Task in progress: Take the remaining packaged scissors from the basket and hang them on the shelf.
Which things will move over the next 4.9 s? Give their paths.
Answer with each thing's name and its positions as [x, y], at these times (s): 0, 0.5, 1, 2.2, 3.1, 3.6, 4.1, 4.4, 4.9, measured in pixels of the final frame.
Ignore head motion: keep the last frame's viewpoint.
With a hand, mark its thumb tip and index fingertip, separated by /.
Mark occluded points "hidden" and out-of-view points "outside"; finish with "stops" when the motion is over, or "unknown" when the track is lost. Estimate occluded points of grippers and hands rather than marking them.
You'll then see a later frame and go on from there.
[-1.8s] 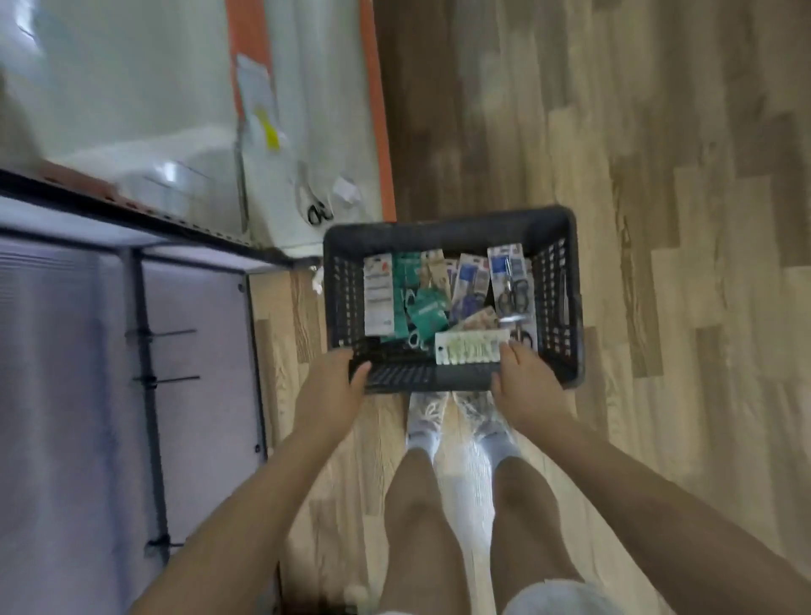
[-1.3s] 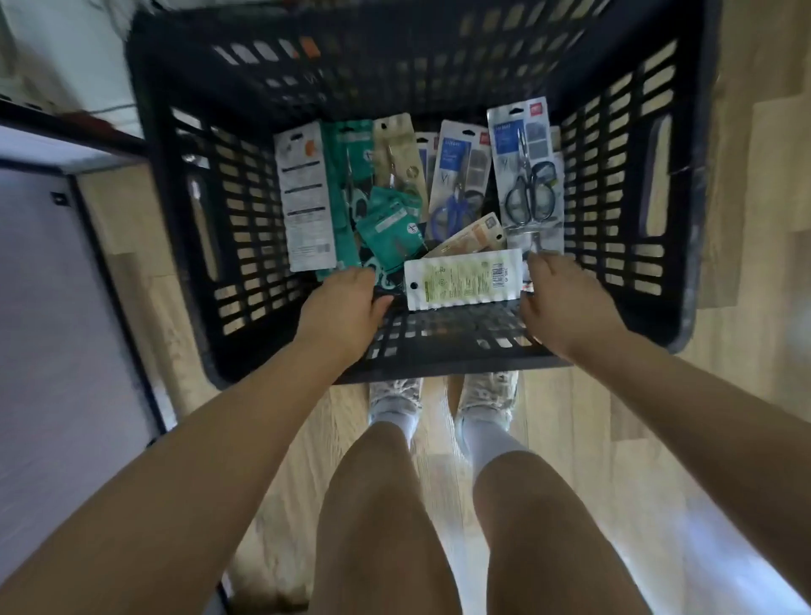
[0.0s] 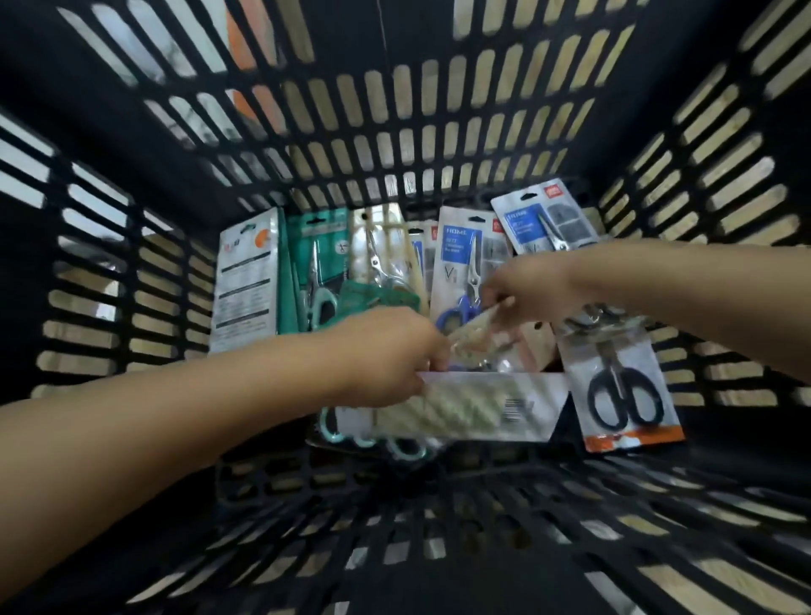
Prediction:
yellow-green pack of black scissors: [454, 406] [404, 280] [378, 282] [383, 287] [383, 282] [377, 276] [378, 263] hidden hidden
beige pack of blue-and-orange scissors: [501, 342] [466, 255] [465, 260] [477, 303] [477, 298] [466, 292] [499, 301] hidden hidden
left hand: [434, 383]/[449, 375] [312, 269]/[350, 259] [330, 252]/[313, 252] [347, 267]/[326, 250] [369, 267]/[352, 250] [369, 262]/[380, 254] [364, 243]/[374, 247] unknown
right hand: [492, 326]/[499, 324] [503, 246]/[501, 258] [494, 287]/[497, 276] [407, 263]/[385, 216] [444, 261]/[466, 264] [460, 257]/[462, 259] [509, 253]/[499, 256] unknown

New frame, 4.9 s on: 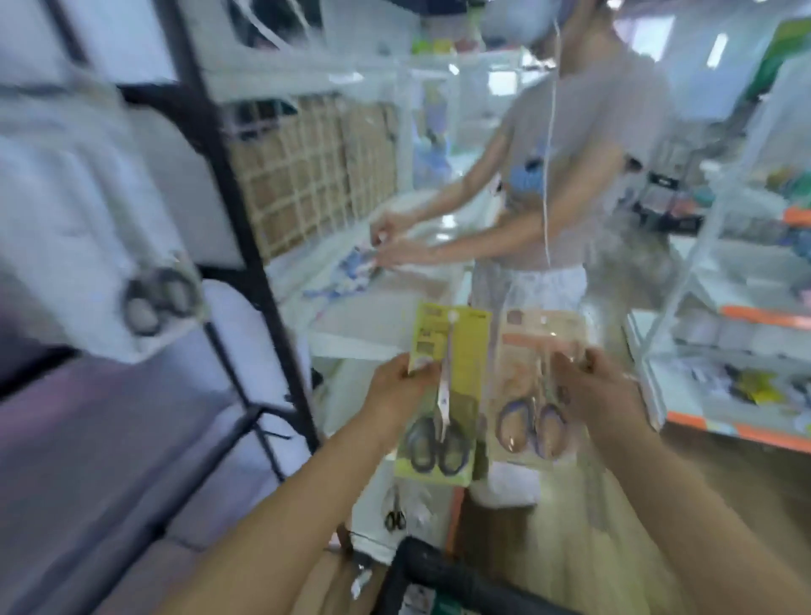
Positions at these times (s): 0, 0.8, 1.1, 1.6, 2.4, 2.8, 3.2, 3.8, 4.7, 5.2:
yellow-green pack of black scissors: [445, 393] outside outside outside outside outside outside outside stops
beige pack of blue-and-orange scissors: [537, 387] outside outside [44, 433] [73, 402] [54, 409] [53, 407] outside outside outside
left hand: [438, 363]/[440, 369] outside outside outside outside outside outside outside outside outside
right hand: [555, 355]/[551, 371] [227, 608]/[223, 608] [30, 561]/[49, 572] [62, 315]/[43, 319] [81, 306]/[73, 304] [53, 319]/[45, 313] [48, 317]/[39, 314] outside outside outside

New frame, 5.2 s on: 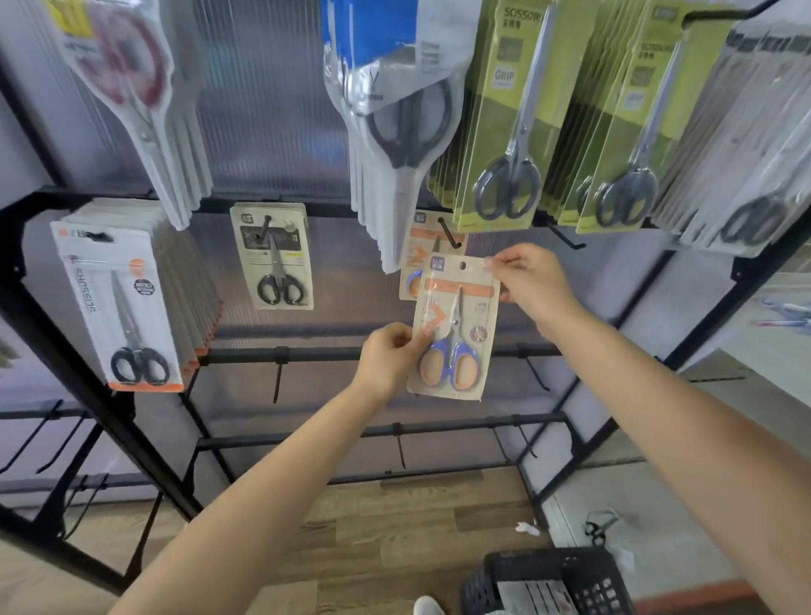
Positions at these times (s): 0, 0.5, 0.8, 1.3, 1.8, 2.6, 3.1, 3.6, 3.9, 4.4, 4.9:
beige pack of blue-and-orange scissors: [454, 326] [449, 299] [450, 300] [440, 274] [433, 262] stops
left hand: [431, 325]/[421, 348] [424, 306]/[419, 324] [425, 305]/[422, 322] [415, 275]/[415, 289] [408, 270]/[404, 281] [547, 433]/[536, 407] outside outside outside outside outside
right hand: [486, 258]/[491, 261] [478, 238]/[474, 238] [480, 241]/[480, 240] [477, 231]/[480, 239] [472, 258]/[467, 236] [569, 498]/[582, 467] outside outside outside outside outside

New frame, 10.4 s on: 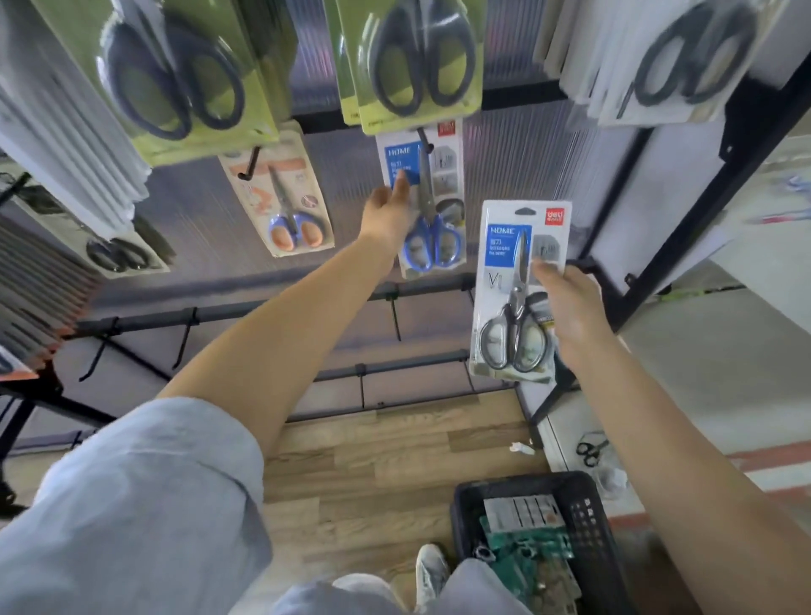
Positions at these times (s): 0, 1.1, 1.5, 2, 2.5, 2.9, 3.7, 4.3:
white HOME pack of dark gray scissors: [520, 290] [267, 356] [37, 465] outside [80, 477] [92, 426] [118, 380] [120, 369]
left hand: [404, 173]/[408, 197] [205, 342]/[226, 357] [10, 469]/[42, 465] outside/[7, 542] [76, 472]/[96, 480] [85, 431]/[90, 440] [111, 382]/[116, 394] [109, 391]/[104, 390]
right hand: [533, 262]/[524, 267] [262, 317]/[263, 320] [25, 419]/[32, 424] outside [74, 419]/[62, 419] [85, 382]/[75, 384] [109, 347]/[110, 345] [127, 364]/[120, 337]

